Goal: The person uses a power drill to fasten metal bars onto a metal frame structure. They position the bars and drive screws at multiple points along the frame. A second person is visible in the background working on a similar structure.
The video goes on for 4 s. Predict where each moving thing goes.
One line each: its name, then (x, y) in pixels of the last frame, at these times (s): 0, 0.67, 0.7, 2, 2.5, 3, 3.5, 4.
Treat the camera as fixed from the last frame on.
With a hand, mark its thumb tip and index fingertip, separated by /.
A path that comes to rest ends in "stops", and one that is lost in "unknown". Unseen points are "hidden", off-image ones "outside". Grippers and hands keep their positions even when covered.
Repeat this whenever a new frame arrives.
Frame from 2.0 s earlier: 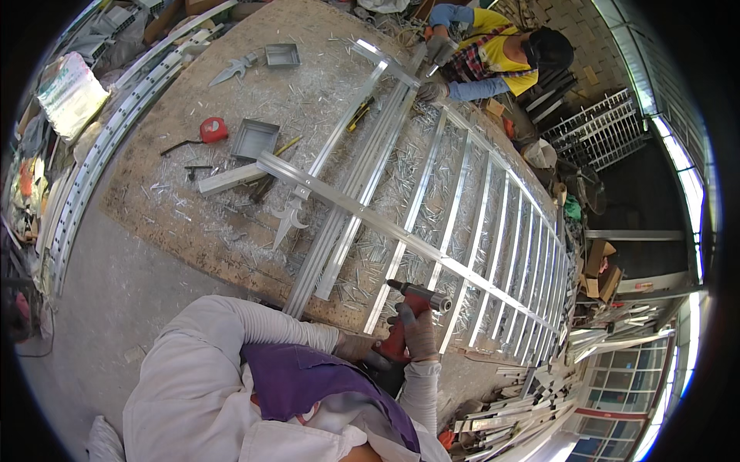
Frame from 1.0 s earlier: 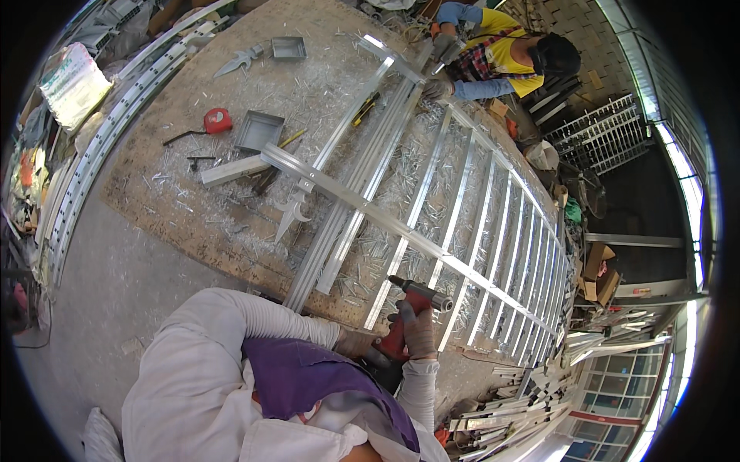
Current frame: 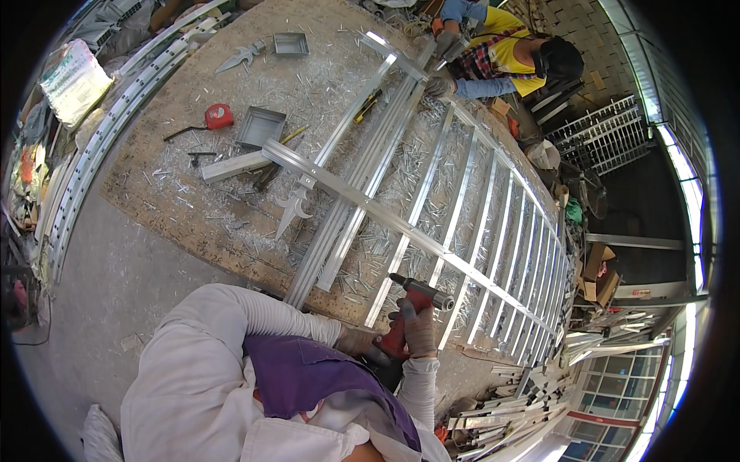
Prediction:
red and black power drill (rivet gun): (405, 319) (404, 319) (404, 319) (406, 322) (425, 291) (415, 240) (409, 239) (403, 234)
left hand: (389, 367)/(396, 362) (388, 368)/(394, 361) (388, 368)/(395, 361) (388, 366)/(393, 362) (416, 347)/(428, 324) (418, 289)/(428, 279) (407, 279)/(422, 276) (397, 275)/(415, 274)
right hand: (402, 302)/(411, 299) (401, 302)/(408, 301) (401, 302)/(408, 301) (402, 302)/(408, 299) (419, 267)/(421, 262) (407, 210)/(408, 214) (402, 214)/(406, 212) (391, 218)/(391, 207)

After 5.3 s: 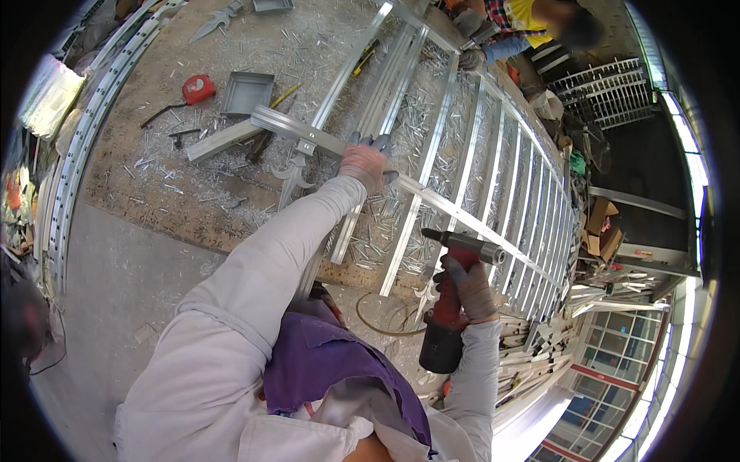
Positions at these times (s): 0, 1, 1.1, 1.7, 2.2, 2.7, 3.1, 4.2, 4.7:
red and black power drill (rivet gun): (453, 284) (469, 230) (471, 229) (471, 218) (461, 224) (465, 233) (468, 272) (448, 354) (475, 328)
left hand: (390, 175)/(375, 159) (390, 170)/(368, 165) (390, 170)/(369, 164) (390, 171)/(372, 165) (390, 171)/(374, 164) (389, 170)/(370, 165) (386, 169)/(372, 161) (358, 143)/(346, 139) (384, 157)/(378, 147)
right hand: (446, 258)/(446, 256) (463, 206)/(462, 202) (465, 206)/(462, 204) (453, 197)/(455, 193) (446, 203)/(452, 195) (457, 206)/(461, 202) (469, 245)/(471, 240) (446, 343)/(449, 335) (473, 317)/(477, 308)

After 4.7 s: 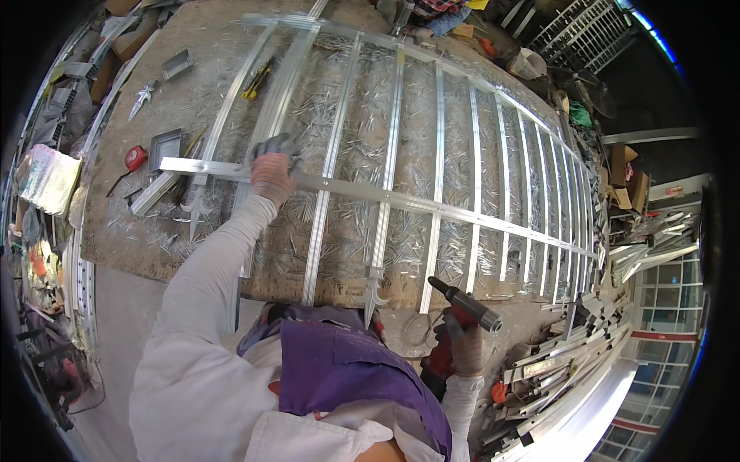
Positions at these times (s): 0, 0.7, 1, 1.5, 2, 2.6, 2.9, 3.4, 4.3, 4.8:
red and black power drill (rivet gun): (453, 333) (429, 320) (416, 324) (414, 324) (412, 329) stops
left hand: (298, 164)/(291, 155) (360, 212)/(352, 199) (364, 216)/(351, 201) (363, 215)/(354, 201) (386, 215)/(390, 206) stops
right hand: (447, 319)/(453, 306) (421, 304)/(424, 296) (406, 307)/(411, 298) (404, 309)/(408, 299) (403, 309)/(409, 298) (402, 312)/(407, 303) (400, 310)/(404, 301) (399, 311)/(402, 303) (395, 317)/(400, 308) (396, 317)/(400, 310)

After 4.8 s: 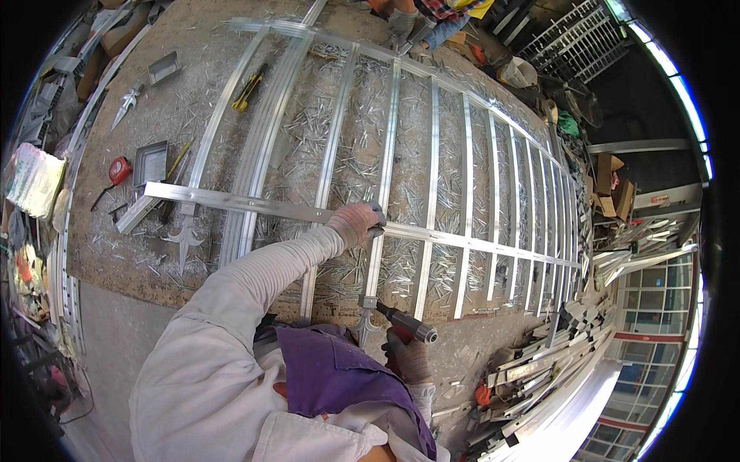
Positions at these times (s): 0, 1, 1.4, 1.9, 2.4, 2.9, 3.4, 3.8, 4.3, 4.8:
red and black power drill (rivet gun): (399, 345) (399, 346) (399, 347) (399, 346) (399, 346) (399, 347) (399, 349) (412, 350) (418, 298) (416, 293)
left hand: (376, 233)/(376, 225) (379, 233)/(380, 225) (376, 233)/(376, 225) (375, 233)/(374, 225) (378, 233)/(378, 225) (379, 233)/(378, 225) (376, 235)/(378, 222) (366, 231)/(366, 215) stops
right hand: (388, 336)/(391, 328) (387, 337)/(391, 328) (387, 337)/(390, 327) (387, 336)/(390, 328) (387, 335)/(391, 326) (388, 335)/(392, 326) (388, 336)/(393, 323) (404, 333)/(408, 324) (409, 276)/(414, 270) (406, 275)/(410, 262)

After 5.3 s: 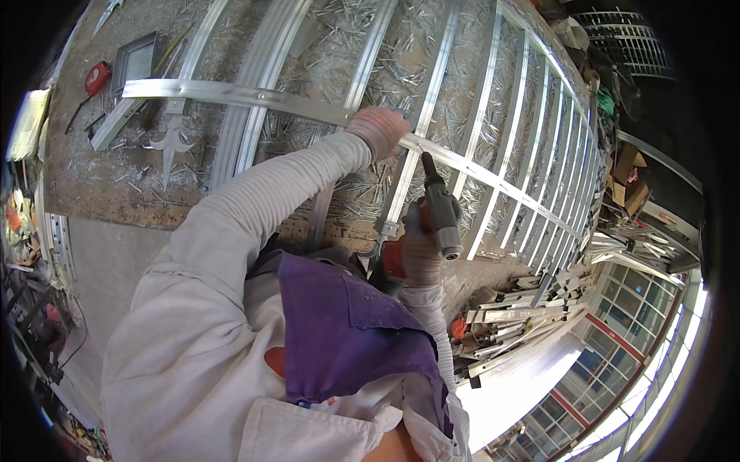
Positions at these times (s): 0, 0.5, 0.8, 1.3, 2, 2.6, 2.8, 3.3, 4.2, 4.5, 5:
red and black power drill (rivet gun): (421, 233) (424, 235) (437, 234) (422, 231) (428, 224) (466, 206) (484, 212) (463, 216) (492, 263) (491, 234) (493, 236)
left hand: (394, 150)/(394, 132) (395, 150)/(394, 133) (393, 147)/(395, 135) (395, 152)/(393, 134) (394, 150)/(393, 138) (399, 152)/(397, 136) (397, 152)/(395, 138) (402, 154)/(391, 135) (417, 140)/(386, 121) (417, 134)/(390, 121) (407, 121)/(390, 120)
right hand: (414, 207)/(439, 196) (420, 208)/(438, 197) (434, 209)/(439, 199) (418, 201)/(434, 195) (418, 196)/(430, 188) (453, 176)/(450, 177) (479, 178)/(477, 179) (452, 183)/(456, 177) (488, 241)/(494, 233) (488, 205)/(491, 200) (490, 205)/(492, 198)

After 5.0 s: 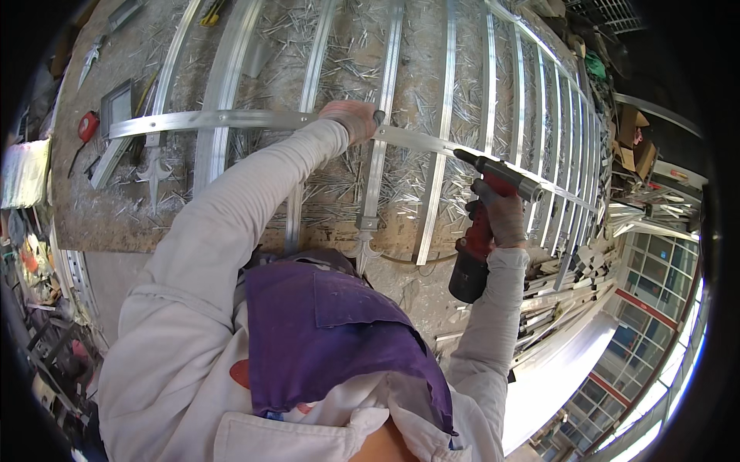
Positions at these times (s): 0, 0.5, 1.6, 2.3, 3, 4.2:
red and black power drill (rivet gun): (487, 216) (480, 203) (526, 237) (525, 214) (528, 214) (517, 206)
right hand: (476, 183)/(480, 176) (466, 169)/(469, 164) (522, 206)/(526, 202) (520, 181)/(520, 179) (521, 182)/(524, 179) (508, 175)/(510, 174)

